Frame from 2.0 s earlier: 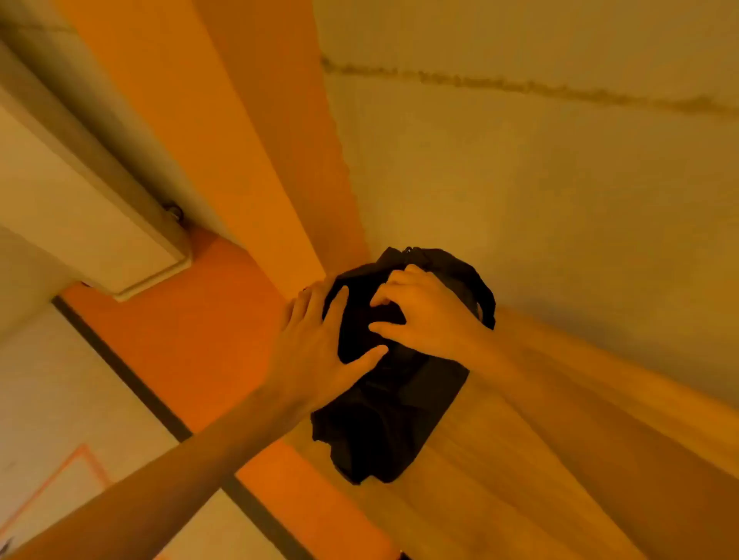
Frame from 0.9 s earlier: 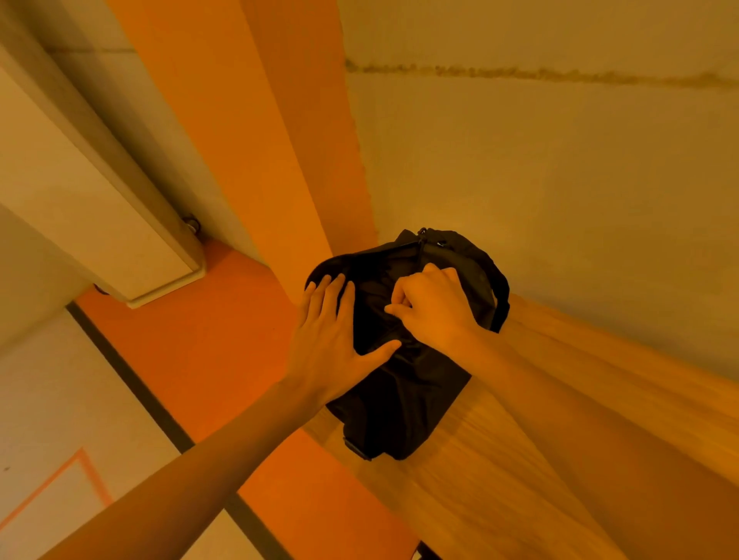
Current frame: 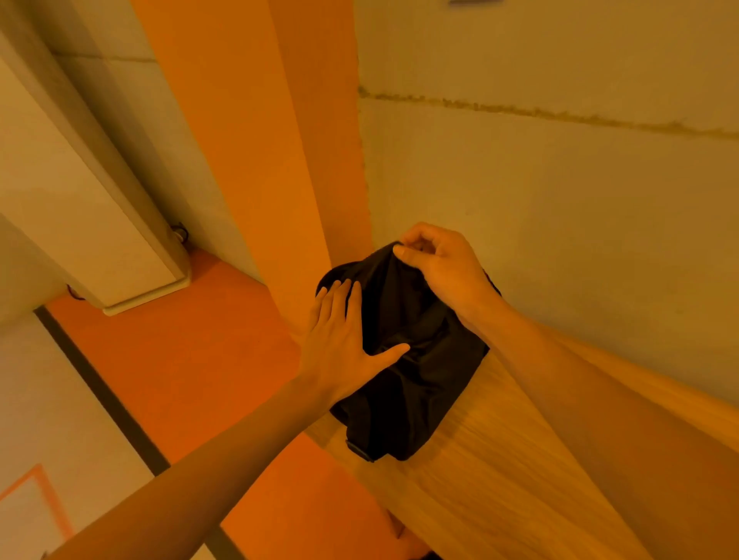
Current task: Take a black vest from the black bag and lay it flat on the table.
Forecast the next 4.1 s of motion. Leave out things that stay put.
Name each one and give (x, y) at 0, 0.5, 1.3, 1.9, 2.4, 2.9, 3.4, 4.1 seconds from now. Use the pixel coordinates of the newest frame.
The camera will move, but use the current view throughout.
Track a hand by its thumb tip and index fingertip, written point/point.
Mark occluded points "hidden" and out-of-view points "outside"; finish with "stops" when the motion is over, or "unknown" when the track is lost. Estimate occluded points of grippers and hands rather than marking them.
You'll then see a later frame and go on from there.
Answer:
black sleeveless vest: (395, 289) (479, 185) (663, 485) (638, 514) (662, 525) (600, 548) outside outside
left hand: (408, 342)/(356, 282) (439, 253)/(415, 215) (554, 369)/(575, 391) (621, 455)/(606, 406) (562, 401)/(586, 414) (552, 452)/(554, 429) (518, 498)/(554, 521) (593, 508)/(623, 545)
right hand: (396, 247)/(398, 253) (552, 6)/(543, 25) outside (672, 449)/(659, 461) outside (704, 497)/(690, 516) outside (607, 535)/(597, 465)

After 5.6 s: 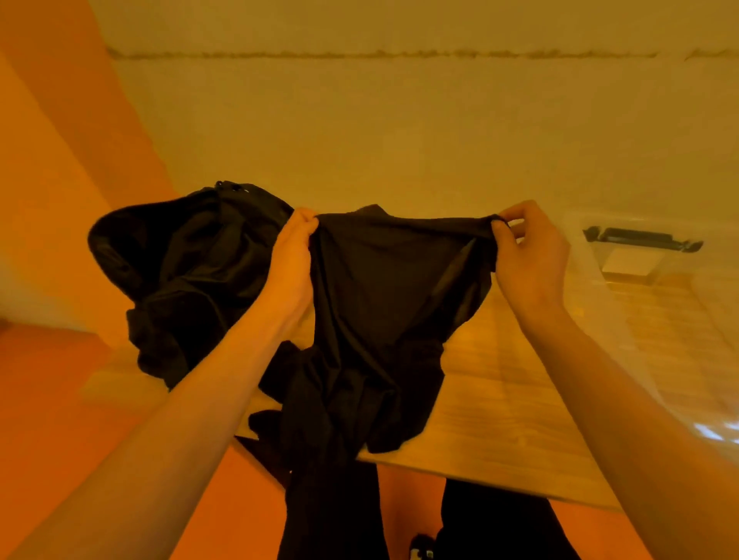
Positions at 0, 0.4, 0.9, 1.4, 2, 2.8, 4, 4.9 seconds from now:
black sleeveless vest: (369, 329) (365, 346) (385, 394) (376, 350) (362, 339) (405, 343) (377, 321) (382, 306)
left hand: (319, 225)/(316, 234) (334, 222)/(309, 229) (448, 326)/(430, 309) (361, 216)/(363, 231) (273, 240)/(279, 267) (435, 257)/(430, 270) (292, 254)/(280, 241) (303, 191)/(286, 220)
right hand: (502, 218)/(497, 218) (468, 219)/(471, 227) (468, 242)/(472, 240) (489, 238)/(493, 244) (523, 184)/(506, 198) (523, 209)/(532, 197) (516, 131)/(513, 93) (579, 86)/(588, 52)

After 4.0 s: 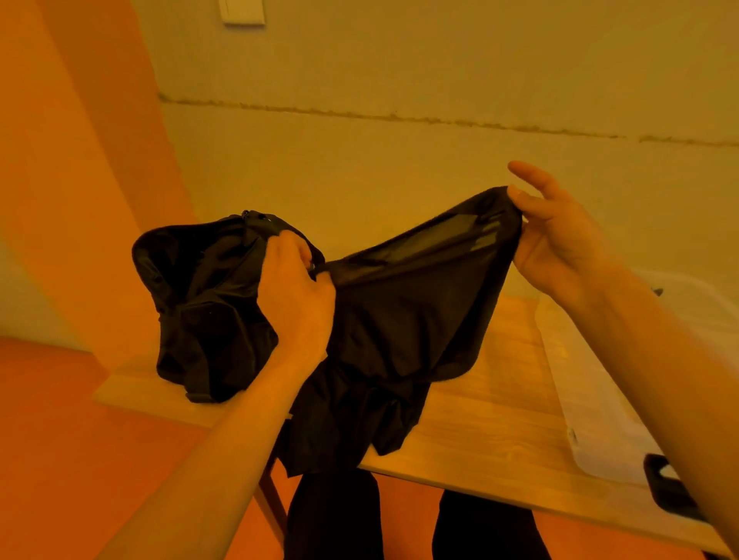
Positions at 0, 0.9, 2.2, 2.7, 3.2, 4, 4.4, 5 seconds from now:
black sleeveless vest: (387, 335) (393, 321) (379, 352) (374, 342) (369, 332) (362, 312) (381, 324) (455, 292)
left hand: (315, 275)/(309, 263) (335, 222)/(320, 245) (379, 246)/(404, 211) unknown
right hand: (505, 189)/(503, 161) (551, 161)/(558, 137) (445, 329)/(452, 355) unknown

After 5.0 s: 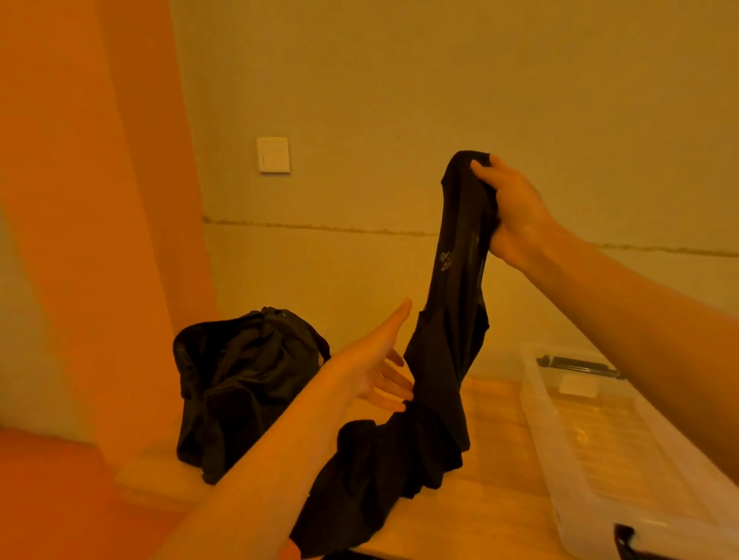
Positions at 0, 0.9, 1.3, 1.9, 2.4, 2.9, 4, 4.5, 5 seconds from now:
black sleeveless vest: (430, 375) (411, 351) (413, 338) (420, 148) (437, 105) (405, 168) (383, 195) (406, 384) (406, 425)
left hand: (419, 304)/(411, 372) (316, 227)/(325, 231) (338, 224)/(341, 232) (311, 12)/outside (321, 25)/(314, 28) (304, 64)/(306, 81) (304, 46)/(298, 60) (359, 284)/(356, 290) (385, 314)/(379, 307)
right hand: (468, 166)/(471, 157) (513, 182)/(505, 182) (515, 155)/(502, 165) (537, 16)/(537, 14) outside/(541, 8) (515, 54)/(510, 75) (514, 69)/(509, 84) (454, 290)/(456, 294) (439, 325)/(441, 320)

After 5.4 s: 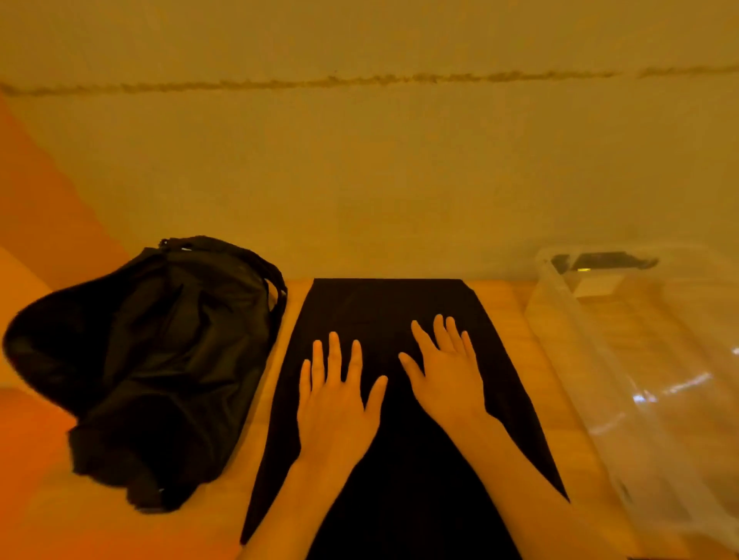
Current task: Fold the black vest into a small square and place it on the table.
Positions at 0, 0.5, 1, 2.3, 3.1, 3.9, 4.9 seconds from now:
black sleeveless vest: (398, 421) (402, 420) (409, 422) (409, 422) (409, 422) (417, 449) (410, 92)
left hand: (381, 372)/(354, 336) (398, 442)/(354, 386) (403, 458)/(359, 400) (432, 476)/(377, 407) outside/(278, 517) outside outside
right hand: (404, 351)/(417, 317) (440, 453)/(453, 400) (450, 469)/(470, 413) (618, 405)/(640, 349) outside/(522, 529) outside outside

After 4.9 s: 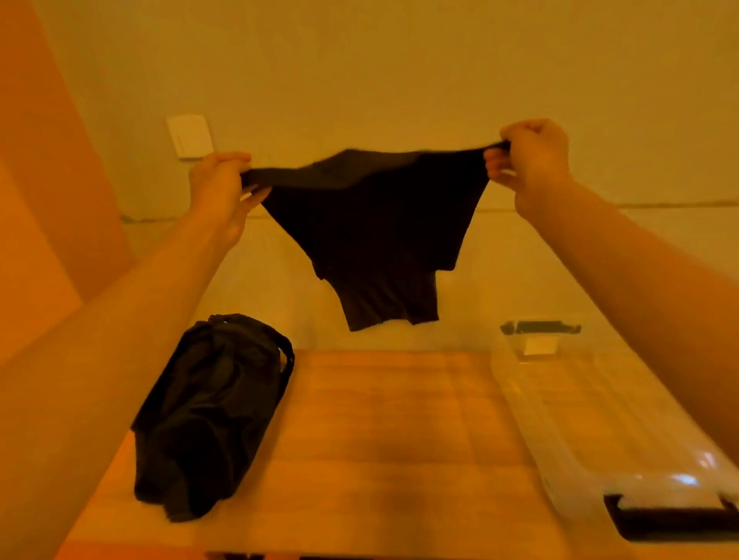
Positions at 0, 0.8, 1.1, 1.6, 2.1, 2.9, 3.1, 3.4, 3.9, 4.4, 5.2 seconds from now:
black sleeveless vest: (379, 225) (384, 480) (384, 502) (383, 508) (381, 520) (376, 436) (374, 426) (380, 423) (379, 426) (379, 420) (389, 459)
left hand: (248, 169)/(253, 159) outside outside outside outside (258, 399)/(257, 399) (271, 373)/(267, 372) (290, 353)/(285, 353) (294, 355)/(285, 354) (360, 423)/(342, 392) (360, 524)/(333, 469)
right hand: (507, 141)/(508, 135) outside outside outside outside (483, 389)/(477, 401) (473, 371)/(468, 380) (475, 353)/(472, 361) (472, 352)/(473, 361) (397, 424)/(414, 393) (413, 500)/(433, 449)

